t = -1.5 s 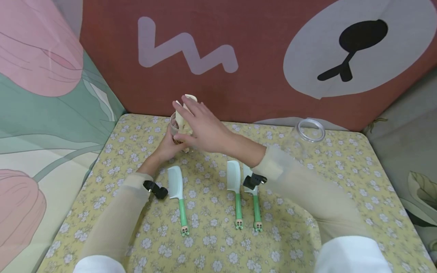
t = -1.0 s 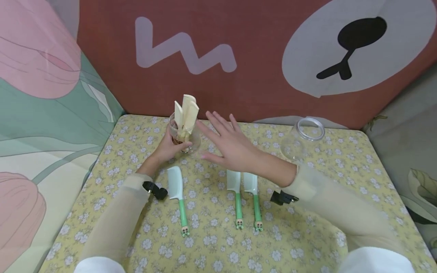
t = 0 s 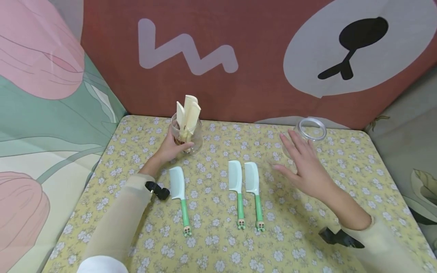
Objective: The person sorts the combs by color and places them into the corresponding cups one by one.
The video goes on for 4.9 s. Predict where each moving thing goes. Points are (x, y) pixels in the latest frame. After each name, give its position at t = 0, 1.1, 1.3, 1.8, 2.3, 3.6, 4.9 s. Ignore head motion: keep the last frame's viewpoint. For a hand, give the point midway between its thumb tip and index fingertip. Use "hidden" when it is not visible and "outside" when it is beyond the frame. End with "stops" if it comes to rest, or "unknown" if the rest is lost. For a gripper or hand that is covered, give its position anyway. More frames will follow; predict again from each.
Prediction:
left hand: (188, 130) (187, 130) (188, 130) (188, 130) (188, 130) (170, 154) (173, 174)
right hand: (279, 151) (331, 138) (328, 138) (312, 135) (308, 135) stops

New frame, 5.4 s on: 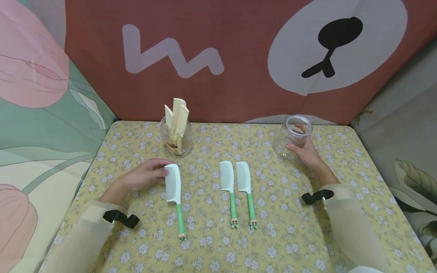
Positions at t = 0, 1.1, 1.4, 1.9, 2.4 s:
green comb: (178, 202) (185, 194) (192, 186) (211, 157) (236, 126)
left hand: (174, 169) (189, 166) (198, 157) (217, 128) (243, 96)

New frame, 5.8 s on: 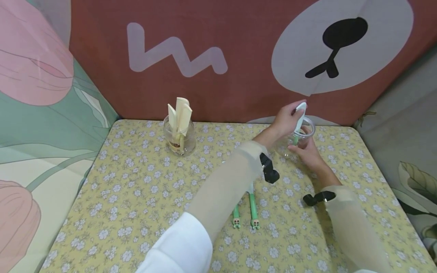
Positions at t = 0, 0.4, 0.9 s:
left hand: (308, 104) (304, 103) (300, 99)

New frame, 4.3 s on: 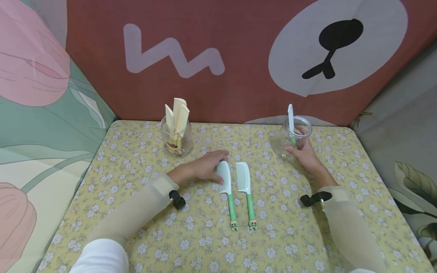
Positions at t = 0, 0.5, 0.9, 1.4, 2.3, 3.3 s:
green comb: (229, 193) (229, 189) (230, 183) (232, 182) (255, 153) (292, 114)
left hand: (227, 173) (226, 167) (229, 160) (233, 155) (259, 124) (301, 82)

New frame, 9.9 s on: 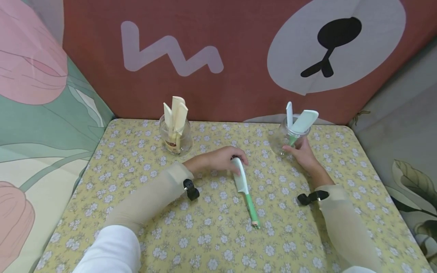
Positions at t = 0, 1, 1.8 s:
green comb: (246, 193) (251, 180) (268, 132)
left hand: (247, 170) (257, 150) (279, 98)

